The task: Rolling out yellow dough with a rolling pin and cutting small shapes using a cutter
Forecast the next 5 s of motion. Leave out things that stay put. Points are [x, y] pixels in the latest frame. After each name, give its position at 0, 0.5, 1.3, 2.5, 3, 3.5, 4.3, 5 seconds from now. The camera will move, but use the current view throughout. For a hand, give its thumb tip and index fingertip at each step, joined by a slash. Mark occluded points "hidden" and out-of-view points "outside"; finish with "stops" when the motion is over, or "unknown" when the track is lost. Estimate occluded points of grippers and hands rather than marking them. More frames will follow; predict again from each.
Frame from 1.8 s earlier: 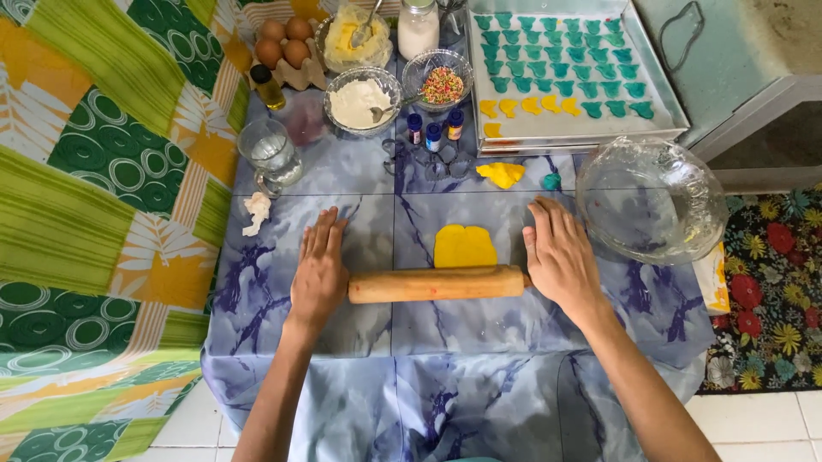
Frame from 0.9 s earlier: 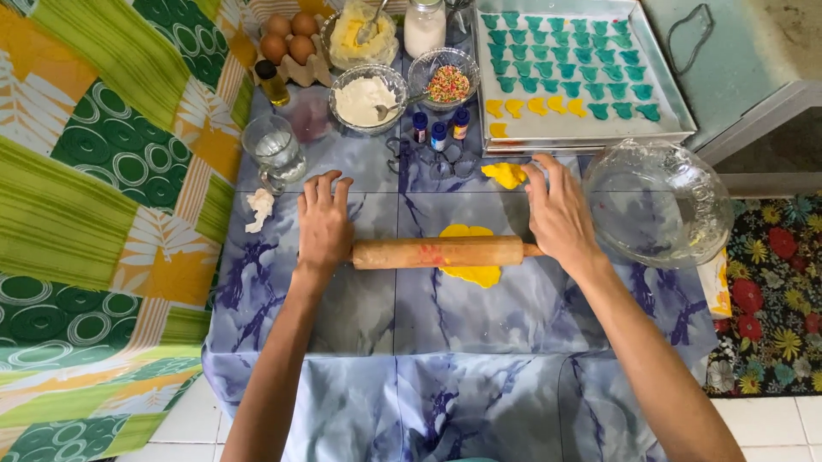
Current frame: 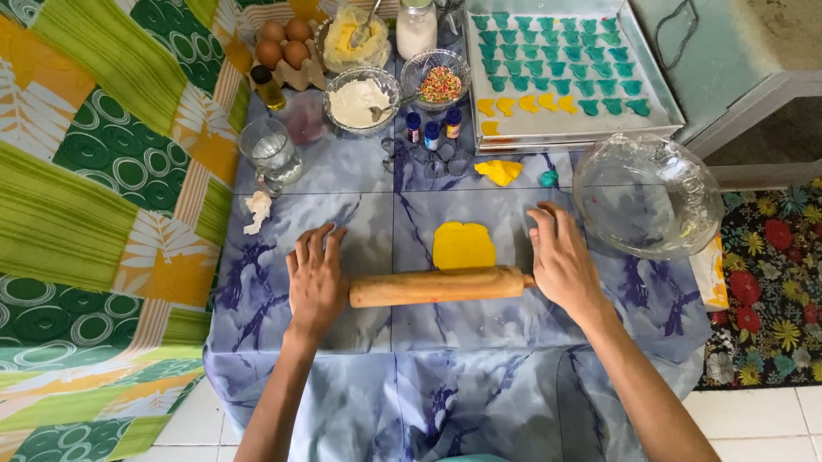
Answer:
wooden rolling pin: [437, 286] [435, 274] [435, 259] [435, 265] [434, 252] [435, 275] [439, 313] [439, 315]
left hand: [322, 274]/[343, 233] [324, 257]/[342, 215] [328, 228]/[339, 203] [331, 235]/[333, 215] [329, 216]/[339, 200] [325, 258]/[340, 228] [328, 317]/[338, 277] [329, 317]/[336, 281]
right hand: [533, 230]/[530, 213] [532, 215]/[523, 201] [534, 201]/[531, 199] [535, 207]/[536, 211] [532, 201]/[529, 197] [541, 223]/[538, 224] [500, 247]/[498, 217] [470, 242]/[478, 225]

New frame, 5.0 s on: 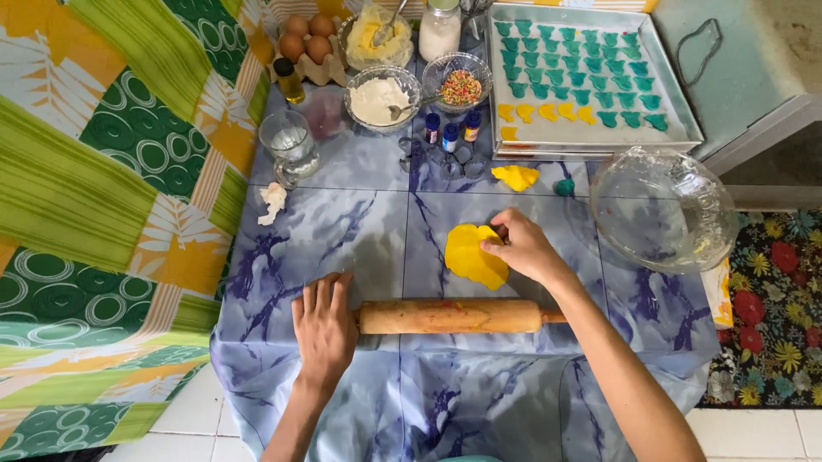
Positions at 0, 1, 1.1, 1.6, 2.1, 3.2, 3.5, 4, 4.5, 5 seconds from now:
wooden rolling pin: [450, 316] [450, 314] [449, 314] [450, 314] [450, 314] [445, 239] [444, 236] [445, 237] [446, 239] [446, 245]
flattened yellow dough: [477, 255] [475, 262] [475, 263] [472, 209] [470, 249] stops
left hand: [339, 312]/[349, 277] [333, 300]/[350, 274] [334, 300]/[351, 274] [337, 299]/[352, 273] [345, 299]/[354, 276] [355, 211]/[354, 206] [360, 182]/[360, 180] [360, 169]/[363, 167] [360, 175]/[366, 168] [358, 186]/[365, 175]
right hand: [483, 245]/[492, 229] [482, 260]/[474, 251] [484, 266]/[474, 253] [482, 222]/[478, 212] [524, 278]/[544, 298] [524, 210]/[550, 247] [531, 175]/[543, 184] [538, 168]/[539, 157] [548, 187]/[538, 157] [548, 199]/[541, 165]

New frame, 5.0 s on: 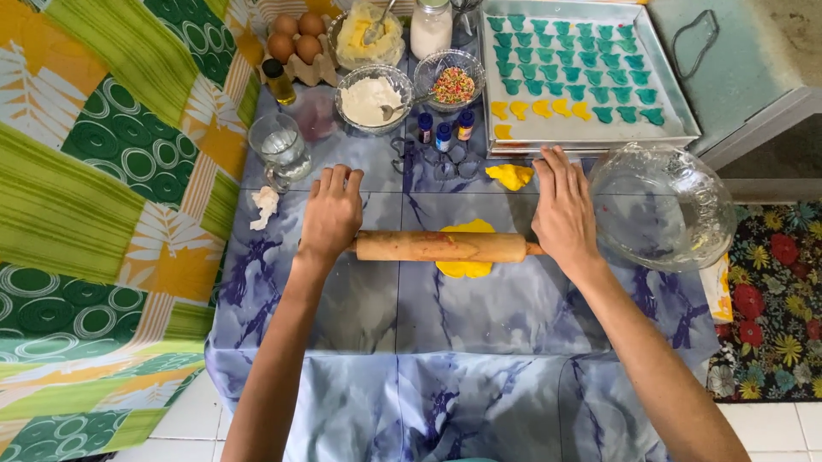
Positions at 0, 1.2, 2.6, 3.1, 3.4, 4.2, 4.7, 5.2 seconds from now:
wooden rolling pin: [441, 246] [440, 264] [445, 290] [447, 319] [448, 318] [443, 267] [447, 298] [448, 326]
left hand: [350, 188]/[357, 177] [340, 231]/[350, 208] [332, 269]/[348, 225] [337, 303]/[343, 261] [339, 298]/[343, 259] [332, 232]/[345, 195] [334, 278]/[343, 230] [336, 312]/[343, 282]
right hand: [544, 198]/[535, 163] [544, 203]/[535, 183] [538, 235]/[546, 219] [549, 278]/[553, 257] [548, 277]/[552, 256] [536, 209]/[540, 185] [539, 254]/[546, 233] [551, 297]/[557, 298]

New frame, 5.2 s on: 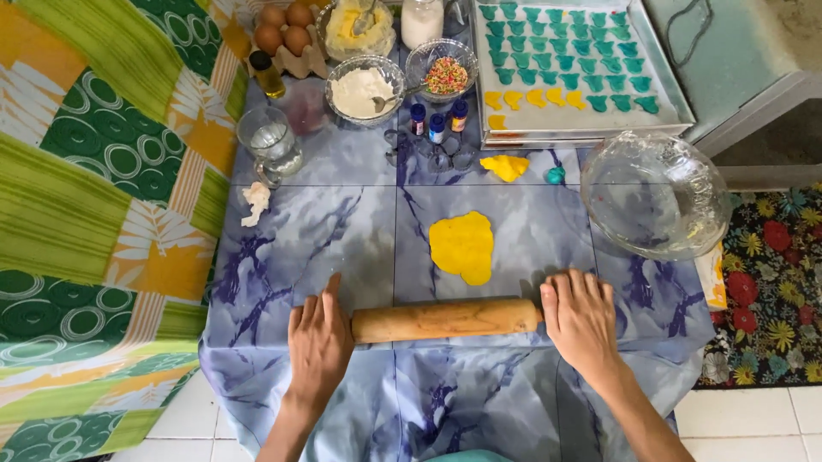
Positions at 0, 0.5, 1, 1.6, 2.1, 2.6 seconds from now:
wooden rolling pin: [444, 320] [444, 329] [436, 241] stops
left hand: [331, 308]/[338, 278] [327, 319]/[339, 291] [331, 221]/[329, 203] [337, 182]/[340, 172] [341, 175]/[346, 167] [326, 189]/[346, 168]
right hand: [547, 288]/[553, 289] [548, 297]/[555, 318] [539, 212]/[551, 246] [530, 168]/[533, 176] [508, 178]/[502, 165] [529, 167]/[531, 146]

